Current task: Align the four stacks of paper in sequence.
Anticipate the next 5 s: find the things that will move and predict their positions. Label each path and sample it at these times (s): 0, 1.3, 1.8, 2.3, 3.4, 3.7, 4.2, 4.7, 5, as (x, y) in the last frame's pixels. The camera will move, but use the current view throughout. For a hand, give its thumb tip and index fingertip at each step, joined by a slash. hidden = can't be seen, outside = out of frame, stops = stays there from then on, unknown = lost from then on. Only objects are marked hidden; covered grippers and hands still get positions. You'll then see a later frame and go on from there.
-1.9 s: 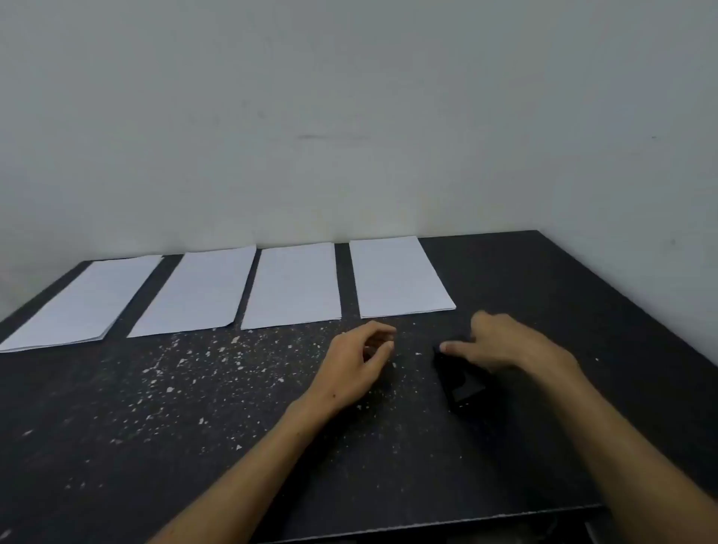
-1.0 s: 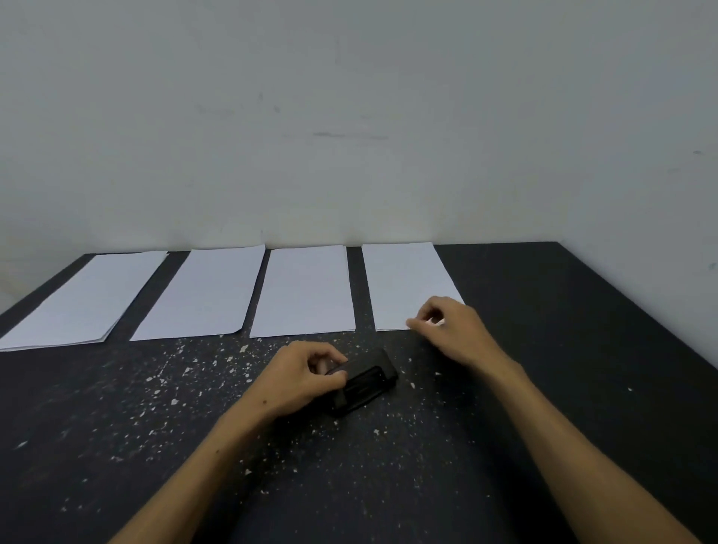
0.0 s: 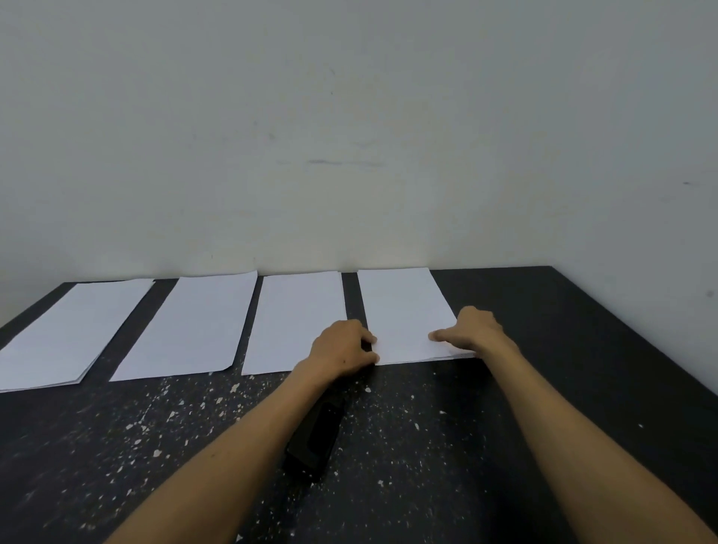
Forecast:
stack of white paper: (407, 314) (413, 299) (444, 278) (463, 289) (467, 292) (468, 293) (469, 293) (465, 298) (469, 300)
left hand: (376, 354)/(374, 337) (378, 344)/(376, 344) (398, 273)/(405, 254) (408, 294)/(410, 293) (421, 182)/(436, 176) (414, 193)/(434, 188) (422, 195)/(424, 184) (424, 188)/(428, 219) (419, 206)/(436, 233)
right hand: (431, 335)/(459, 330) (447, 320)/(442, 304) (479, 303)/(475, 279) (500, 296)/(504, 273) (557, 198)/(528, 197) (556, 201)/(529, 200) (575, 195)/(555, 211) (562, 202)/(557, 251) (588, 216)/(562, 252)

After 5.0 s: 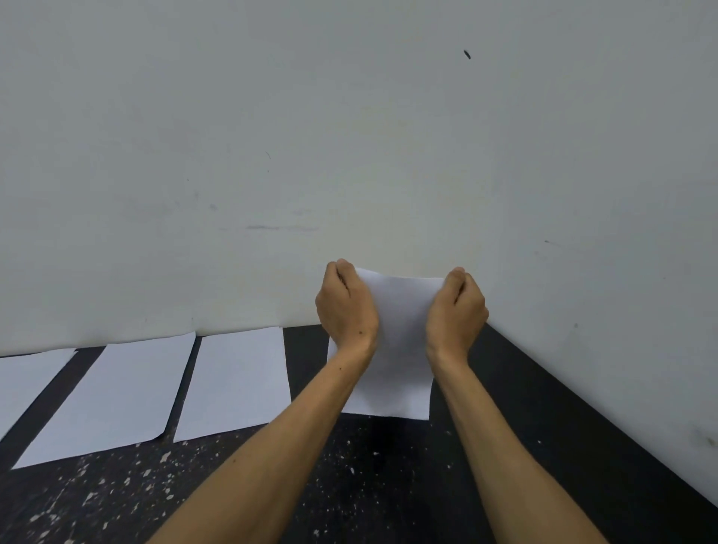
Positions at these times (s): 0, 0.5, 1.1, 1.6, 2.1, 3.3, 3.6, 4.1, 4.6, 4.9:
stack of white paper: (390, 344) (392, 346) (392, 345) (391, 330) (373, 354) (381, 418) (383, 340) (386, 344) (399, 374) (399, 387)
left hand: (337, 268)/(351, 290) (325, 258)/(339, 289) (334, 265)/(338, 308) (341, 282)/(335, 321) (310, 327)/(327, 351) (339, 418)/(343, 415) (335, 358)/(336, 337) (338, 350)/(326, 334) (325, 358)/(328, 337) (328, 371)/(331, 351)
right hand: (462, 272)/(447, 300) (473, 267)/(448, 302) (452, 261)/(453, 304) (421, 315)/(418, 329) (417, 326)/(418, 367) (416, 417)/(408, 406) (415, 375)/(419, 343) (430, 356)/(419, 331) (425, 336)/(398, 317) (429, 364)/(413, 354)

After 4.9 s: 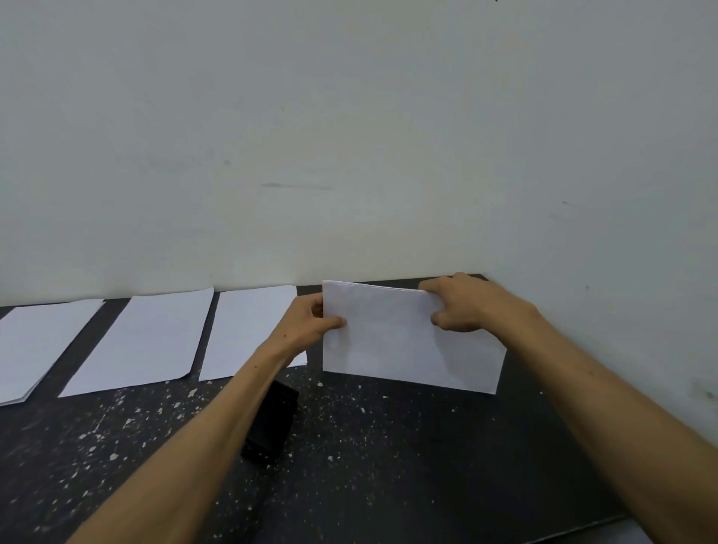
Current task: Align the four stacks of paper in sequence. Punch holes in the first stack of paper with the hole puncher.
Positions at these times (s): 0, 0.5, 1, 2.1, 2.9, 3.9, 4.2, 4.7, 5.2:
black hole puncher: (271, 423) (271, 423) (271, 423) (348, 375) (348, 348) (348, 346) (349, 339) stops
stack of white paper: (409, 337) (413, 337) (433, 335) (424, 367) (409, 357) (399, 362) (399, 368) stops
left hand: (342, 321)/(344, 303) (344, 323)/(343, 306) (326, 314)/(325, 315) (350, 343)/(337, 370) (349, 324)/(338, 346) (346, 323)/(336, 342) (347, 318)/(337, 337) (348, 318)/(336, 329) (346, 306)/(336, 321)
right hand: (439, 315)/(424, 306) (428, 311)/(410, 301) (459, 325)/(448, 313) (452, 373)/(449, 365) (432, 360)/(430, 354) (421, 364)/(418, 356) (425, 369)/(419, 362) stops

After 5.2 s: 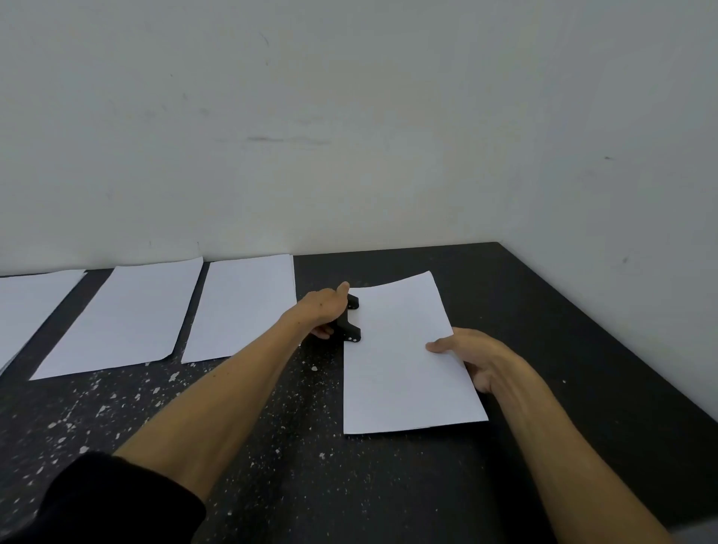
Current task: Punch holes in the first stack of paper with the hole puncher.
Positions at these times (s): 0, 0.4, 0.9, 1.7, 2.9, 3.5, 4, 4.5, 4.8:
left hand: (345, 281)/(334, 297) (342, 271)/(326, 281) (366, 292)/(356, 285) (360, 301)/(348, 282) (351, 304)/(347, 287) (350, 304)/(347, 285) (350, 303)/(346, 284) (351, 303)/(346, 284) (352, 296)/(354, 283)

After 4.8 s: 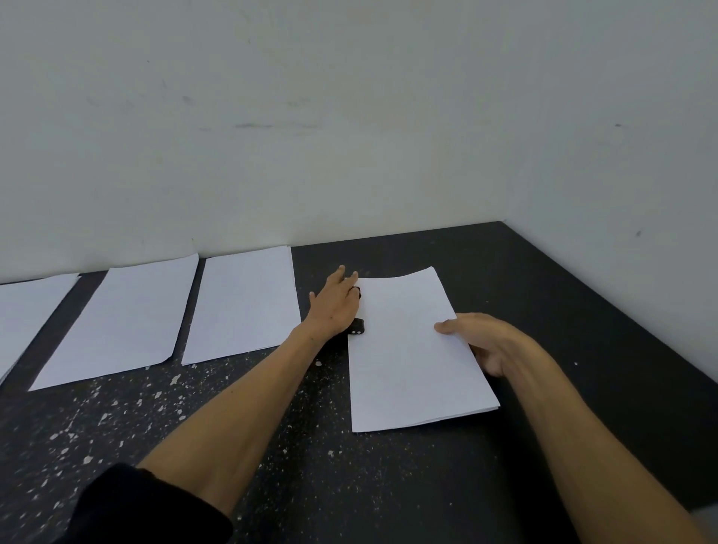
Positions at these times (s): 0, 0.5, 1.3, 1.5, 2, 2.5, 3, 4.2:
stack of white paper: (407, 348) (408, 349) (411, 336) (413, 329) (402, 317) (400, 310) stops
left hand: (354, 287)/(355, 273) (346, 280)/(331, 270) (346, 290)/(335, 276) (347, 291)/(342, 281) (346, 291)/(344, 283) (345, 290)/(343, 282) (346, 291)/(343, 283) (352, 293)/(350, 275)
right hand: (438, 331)/(431, 331) (439, 331)/(433, 332) (442, 325)/(438, 328) (443, 320)/(440, 324) (430, 309)/(429, 313) (426, 302)/(428, 305) stops

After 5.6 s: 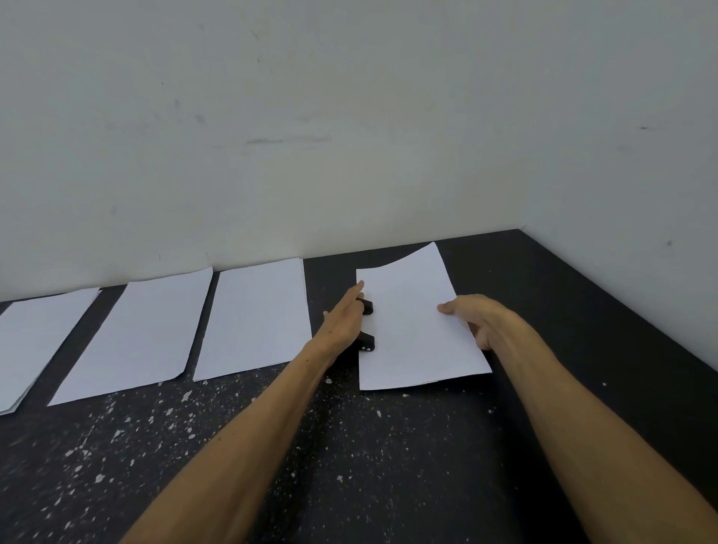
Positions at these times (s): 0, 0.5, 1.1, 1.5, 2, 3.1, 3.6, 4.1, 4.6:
left hand: (350, 305)/(360, 282) (353, 306)/(358, 283) (354, 291)/(356, 283) (352, 294)/(356, 283) (370, 309)/(359, 284) (360, 312)/(359, 290) (360, 312)/(360, 290) (361, 314)/(359, 289) (369, 312)/(365, 288)

